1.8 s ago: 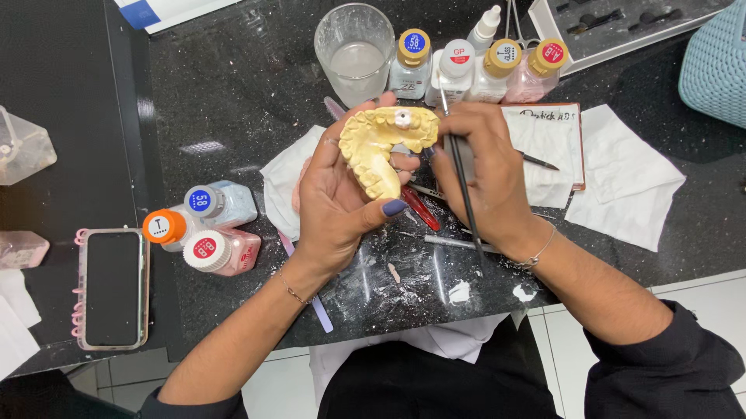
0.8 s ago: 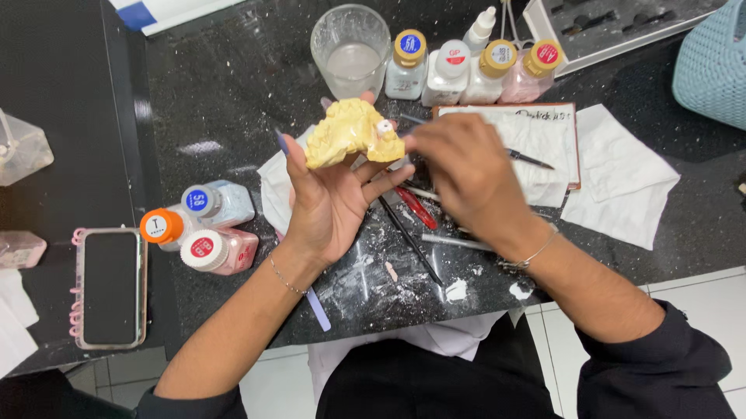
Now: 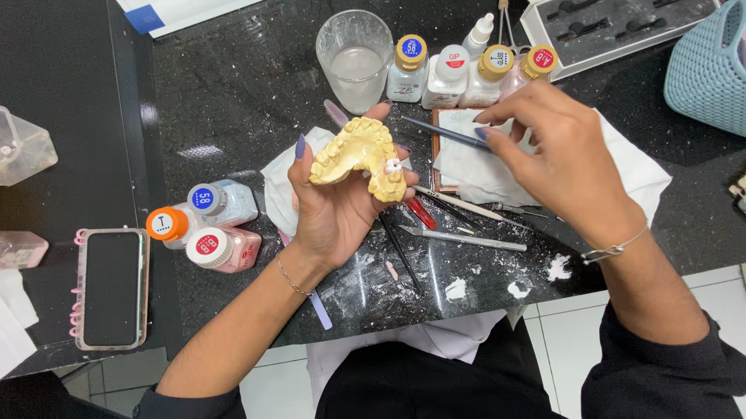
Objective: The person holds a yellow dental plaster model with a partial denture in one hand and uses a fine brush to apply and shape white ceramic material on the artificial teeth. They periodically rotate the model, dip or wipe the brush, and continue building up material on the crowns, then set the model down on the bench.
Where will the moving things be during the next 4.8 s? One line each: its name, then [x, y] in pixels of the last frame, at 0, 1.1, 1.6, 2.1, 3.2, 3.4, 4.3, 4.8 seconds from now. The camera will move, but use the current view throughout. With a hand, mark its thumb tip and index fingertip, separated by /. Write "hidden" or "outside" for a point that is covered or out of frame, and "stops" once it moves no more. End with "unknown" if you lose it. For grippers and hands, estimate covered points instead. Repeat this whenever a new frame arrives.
yellow dental plaster model: [359, 151] [372, 149] [361, 144] [357, 142] [353, 140] [348, 140] [352, 144] [354, 146]
blue-gray brush with green end: [478, 142] [539, 220] [553, 220] [569, 208] [554, 131] [554, 157] [580, 121] [563, 127]
left hand: [299, 141]/[383, 109] [335, 146]/[370, 110] [316, 143]/[357, 105] [314, 143]/[354, 105] [302, 141]/[347, 102] [297, 140]/[341, 99] [302, 142]/[350, 106] [303, 142]/[357, 110]
right hand: [485, 139]/[487, 120] [502, 224]/[519, 210] [499, 220]/[551, 210] [514, 214]/[570, 202] [440, 173]/[438, 170] [448, 155]/[447, 150] [473, 143]/[465, 131] [462, 156]/[444, 164]

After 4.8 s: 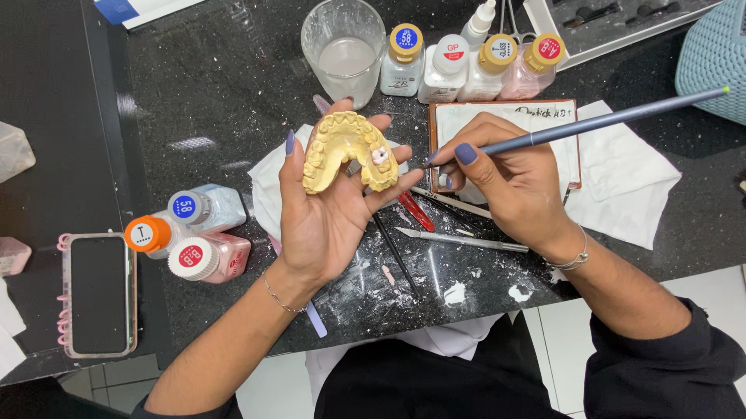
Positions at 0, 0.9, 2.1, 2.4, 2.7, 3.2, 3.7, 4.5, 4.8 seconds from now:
yellow dental plaster model: [346, 143] [347, 141] [368, 172] [367, 171] [368, 172] [366, 150] [378, 158] stops
blue-gray brush with green end: [571, 129] [565, 130] [558, 211] [559, 227] [545, 243] [555, 213] [515, 207] [529, 221] [505, 220]
left hand: [292, 141]/[350, 104] [293, 137]/[348, 101] [331, 147]/[388, 142] [328, 147]/[386, 140] [330, 148]/[386, 143] [328, 149]/[371, 123] [344, 159]/[376, 126] [350, 171]/[377, 122] [352, 170]/[377, 122]
right hand: [461, 153]/[442, 161] [460, 158]/[442, 169] [456, 207]/[452, 195] [447, 214]/[449, 203] [438, 219]/[444, 205] [458, 181]/[477, 174] [432, 196]/[432, 179] [435, 202]/[438, 187] [434, 204]/[437, 187]

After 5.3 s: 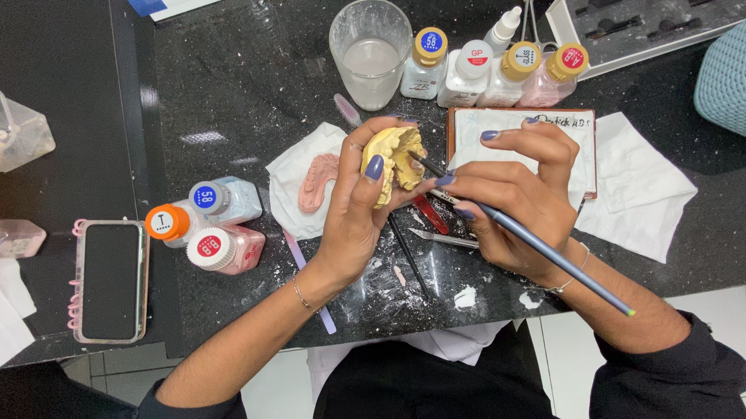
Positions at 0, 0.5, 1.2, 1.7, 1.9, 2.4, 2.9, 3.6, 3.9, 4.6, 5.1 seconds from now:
yellow dental plaster model: [393, 158] [394, 159] [395, 161] [394, 161] [392, 159] [392, 159] [376, 152] [392, 164] [395, 165] [384, 173] [373, 169]
blue-gray brush with green end: [521, 232] [525, 239] [521, 244] [516, 242] [528, 253] [524, 251] [541, 236] [550, 265] [524, 265] [439, 5] [586, 69]
left hand: [372, 168]/[392, 123] [376, 174]/[392, 124] [387, 173]/[392, 127] [385, 175]/[392, 127] [379, 175]/[389, 124] [379, 175]/[389, 126] [354, 162]/[370, 118] [383, 177]/[384, 127] [396, 179]/[391, 129] [330, 155]/[399, 141] [319, 152]/[391, 138]
right hand: [447, 206]/[450, 190] [446, 208]/[452, 193] [442, 211]/[448, 197] [443, 212]/[447, 198] [446, 216]/[453, 203] [446, 215]/[454, 202] [459, 209]/[470, 204] [465, 233]/[471, 213] [447, 237]/[458, 215] [468, 16]/[479, 24] [515, 72]/[511, 90]

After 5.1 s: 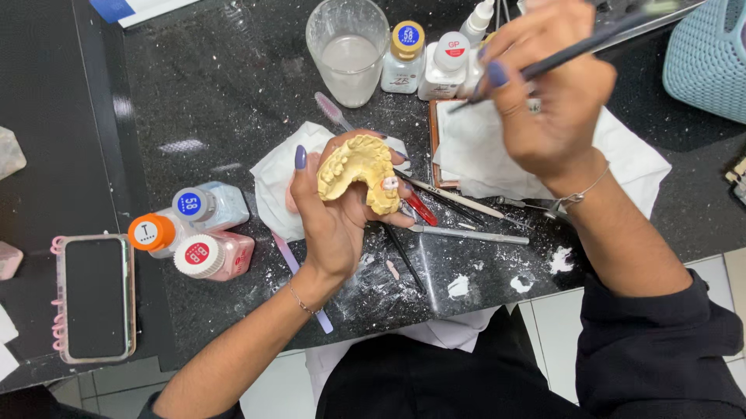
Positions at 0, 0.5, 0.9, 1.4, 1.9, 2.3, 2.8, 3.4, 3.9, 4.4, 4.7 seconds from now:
yellow dental plaster model: [359, 166] [373, 165] [403, 194] [381, 180] [375, 183] stops
blue-gray brush with green end: [559, 56] [361, 16] [659, 165] [706, 242] [707, 251] [654, 220] [524, 168] [531, 183] [525, 191] [524, 198] [522, 203]
left hand: [303, 152]/[375, 135] [316, 148]/[386, 133] [350, 168]/[426, 161] [328, 148]/[404, 154] [315, 154]/[403, 153] [344, 171]/[387, 158] [352, 182]/[376, 174] [356, 184]/[367, 180] [357, 183]/[368, 183] [360, 183]/[369, 182] [364, 184]/[369, 185]
right hand: [492, 62]/[489, 80] [411, 14]/[426, 13] [693, 166]/[670, 164] [677, 208]/[661, 192] [677, 201]/[652, 206] [591, 192]/[592, 175] [435, 196]/[422, 192] [414, 214]/[414, 198] [410, 214]/[410, 202] [419, 216]/[419, 205] [414, 220]/[415, 209]

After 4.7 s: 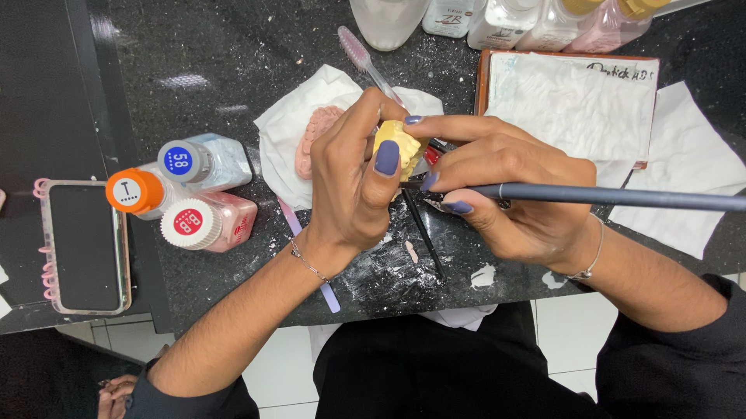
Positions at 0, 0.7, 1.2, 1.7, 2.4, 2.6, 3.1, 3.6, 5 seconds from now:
yellow dental plaster model: [400, 148] [400, 149] [402, 152] [404, 153] [404, 155] [405, 156] [405, 157] [378, 136] [384, 145]
blue-gray brush with green end: [586, 196] [587, 193] [588, 196] [588, 203] [591, 200] [595, 198] [594, 209] [647, 251] [699, 139]
left hand: [392, 152]/[392, 149] [393, 156]/[393, 148] [397, 161]/[397, 153] [398, 162]/[399, 152] [403, 168]/[401, 155] [405, 168]/[402, 155] [408, 172]/[403, 152] [360, 204]/[364, 93] [400, 231]/[349, 99]
right hand: [446, 200]/[446, 186] [449, 198]/[449, 183] [445, 201]/[448, 183] [447, 201]/[447, 186] [450, 208]/[452, 189] [451, 211]/[455, 190] [450, 215]/[450, 196] [592, 241]/[590, 214] [683, 155]/[705, 164]

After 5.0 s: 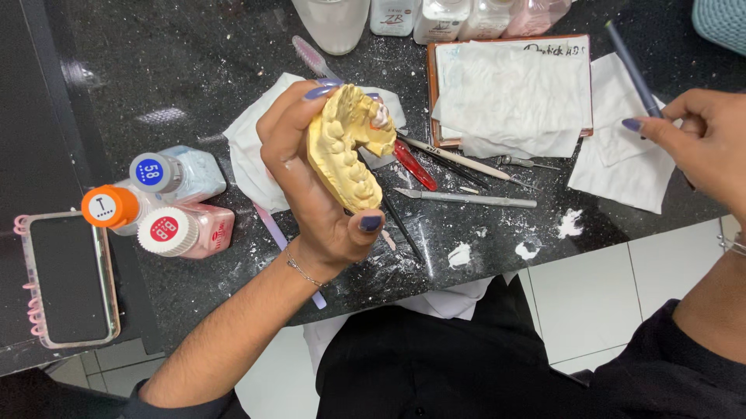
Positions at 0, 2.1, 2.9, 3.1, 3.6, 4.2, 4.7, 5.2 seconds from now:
yellow dental plaster model: [347, 140] [347, 122] [369, 154] [367, 155] [362, 151] [364, 151] [368, 153] [382, 149]
thin black fine-tipped brush: [394, 216] outside [638, 3] [694, 66] [667, 99] [651, 112] [648, 100] [648, 109]
blue-gray brush with green end: [653, 111] [635, 99] stops
left hand: [371, 218]/[311, 103] [275, 143]/[340, 88] [297, 139]/[373, 116] [298, 136]/[368, 111] [291, 134]/[363, 109] [291, 133]/[365, 110] [299, 136]/[371, 113] [325, 132]/[382, 107]
right hand: [639, 126]/[661, 132] outside outside/[683, 2] [688, 63]/[675, 74] [669, 105]/[658, 101] [660, 113]/[647, 108] [655, 100]/[645, 91] [659, 118]/[636, 103]

